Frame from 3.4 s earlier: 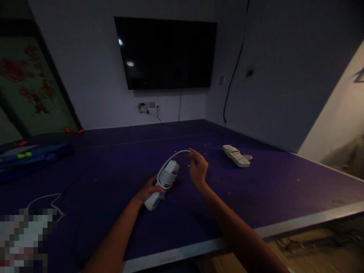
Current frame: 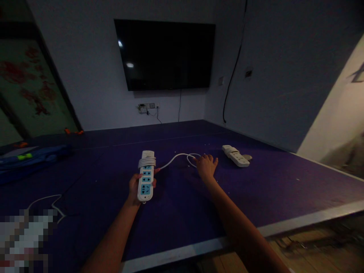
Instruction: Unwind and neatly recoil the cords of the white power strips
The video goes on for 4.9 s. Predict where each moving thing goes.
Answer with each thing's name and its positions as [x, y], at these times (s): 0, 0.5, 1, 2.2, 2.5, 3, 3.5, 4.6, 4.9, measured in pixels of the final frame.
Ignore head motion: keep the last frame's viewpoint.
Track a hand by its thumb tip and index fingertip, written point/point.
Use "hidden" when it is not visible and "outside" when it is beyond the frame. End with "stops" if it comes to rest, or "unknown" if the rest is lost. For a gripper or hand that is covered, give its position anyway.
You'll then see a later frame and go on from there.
white power strip with blue sockets and cord: [147, 176] [151, 179] [155, 187] [151, 179] [160, 193] [153, 181] [148, 178] [146, 178] [149, 179]
left hand: [143, 175]/[155, 168] [148, 178]/[164, 176] [151, 191]/[169, 184] [146, 179]/[163, 175] [154, 196]/[172, 186] [149, 181]/[166, 178] [144, 177]/[160, 172] [142, 177]/[159, 174] [144, 178]/[161, 176]
right hand: [195, 158]/[197, 161] [175, 175]/[171, 159] [176, 170]/[179, 171] [174, 169]/[173, 156] [175, 170]/[170, 168] [199, 153]/[200, 156] [190, 160]/[184, 152] [198, 157]/[197, 153] [176, 167]/[171, 162]

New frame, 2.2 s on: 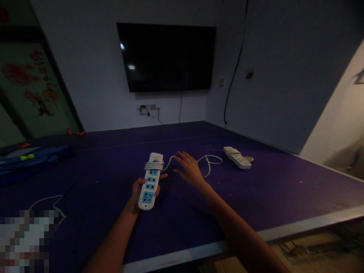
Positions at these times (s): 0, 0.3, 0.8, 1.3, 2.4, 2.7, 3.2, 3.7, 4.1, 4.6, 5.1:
white power strip with blue sockets and cord: [151, 180] [161, 194] [153, 183] [149, 179] [147, 179] [150, 181] [158, 196] [144, 178] [151, 184] [157, 190] [144, 178]
left hand: [147, 180]/[164, 177] [155, 198]/[173, 188] [150, 183]/[166, 179] [145, 179]/[161, 173] [143, 178]/[160, 175] [145, 179]/[162, 178] [154, 196]/[172, 195] [139, 177]/[153, 170] [146, 182]/[162, 183] [154, 188]/[169, 187] [140, 176]/[153, 168]
right hand: [175, 171]/[173, 157] [176, 172]/[170, 169] [200, 154]/[201, 158] [191, 162]/[185, 154] [199, 158]/[198, 154] [176, 169]/[171, 164] [176, 174]/[176, 174] [190, 163]/[192, 166] [175, 173]/[173, 160] [193, 155]/[192, 156] [214, 153]/[211, 157]

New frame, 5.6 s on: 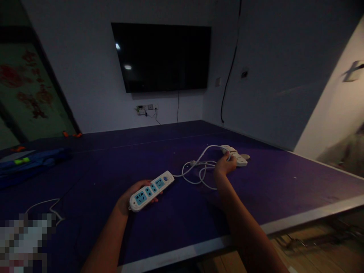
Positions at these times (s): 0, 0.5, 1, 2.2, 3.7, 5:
white power strip with blue sockets and cord: [151, 190] [153, 189] [151, 189] [160, 183] stops
left hand: [151, 186]/[160, 183] [153, 184]/[156, 179] [153, 185]/[153, 177] [184, 151]/[162, 129] [159, 123]/[155, 122] [135, 127]/[135, 132]
right hand: [230, 152]/[226, 155] [226, 151]/[222, 153] [223, 151]/[221, 153] [175, 140]/[172, 140] [202, 123]/[197, 133] [173, 151]/[176, 153]

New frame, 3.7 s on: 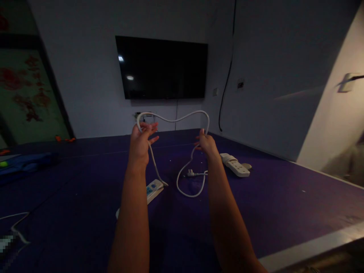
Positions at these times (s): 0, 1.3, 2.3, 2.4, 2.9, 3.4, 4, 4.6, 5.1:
white power strip with blue sockets and cord: [151, 193] [151, 192] [156, 189] [155, 188] [153, 192] [156, 188] [151, 192] [146, 197] [145, 197]
left hand: [152, 124]/[148, 124] [126, 128]/[125, 134] [162, 128]/[163, 136] [154, 125]/[156, 133] [161, 128]/[158, 134] [181, 148]/[176, 142] [145, 128]/[144, 133] [114, 121]/[120, 122] [110, 125]/[118, 125]
right hand: [199, 128]/[194, 139] [168, 158]/[171, 159] [169, 135]/[171, 126] [164, 151]/[162, 141] [178, 125]/[170, 123] [178, 120]/[174, 114] [158, 159]/[153, 150] [156, 157]/[157, 154] [156, 164]/[157, 161]

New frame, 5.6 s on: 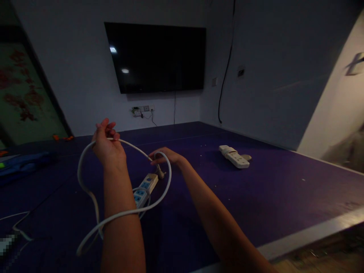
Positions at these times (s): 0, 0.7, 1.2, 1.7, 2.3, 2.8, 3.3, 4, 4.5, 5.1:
white power strip with blue sockets and cord: [143, 192] [155, 191] [165, 186] [162, 191] [161, 197] stops
left hand: [99, 123]/[107, 123] [160, 151]/[151, 137] [190, 182]/[180, 144] [157, 130]/[166, 139] [126, 140]/[133, 137] [115, 144]/[116, 140] [56, 155]/[60, 153] [123, 129]/[128, 136] [132, 129]/[120, 143] [102, 119]/[103, 137]
right hand: [151, 166]/[148, 161] [167, 140]/[167, 142] [176, 140]/[174, 143] [170, 143]/[173, 146] [175, 153]/[176, 154] [174, 156]/[174, 157] [182, 155]/[182, 156] [185, 155]/[183, 157] [180, 160]/[177, 157] [180, 158]/[180, 158]

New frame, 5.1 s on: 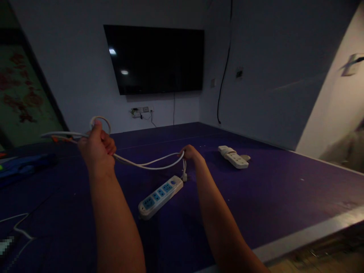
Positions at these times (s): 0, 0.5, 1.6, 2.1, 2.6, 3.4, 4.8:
left hand: [101, 121]/[102, 138] [98, 122]/[102, 138] [91, 118]/[101, 138] [126, 121]/[120, 139] [165, 141]/[153, 151] [176, 158]/[164, 161] [163, 140]/[158, 133]
right hand: [179, 159]/[179, 159] [180, 163]/[178, 160] [169, 172]/[166, 170] [174, 150]/[168, 143] [157, 138]/[149, 112] [159, 138]/[155, 108] [173, 114]/[175, 126]

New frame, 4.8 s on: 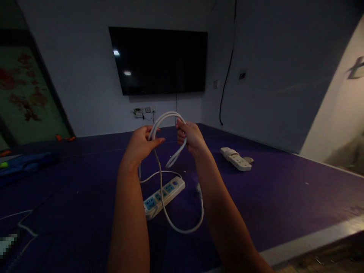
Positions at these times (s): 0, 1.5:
right hand: [177, 115]/[178, 127] [182, 114]/[179, 120]

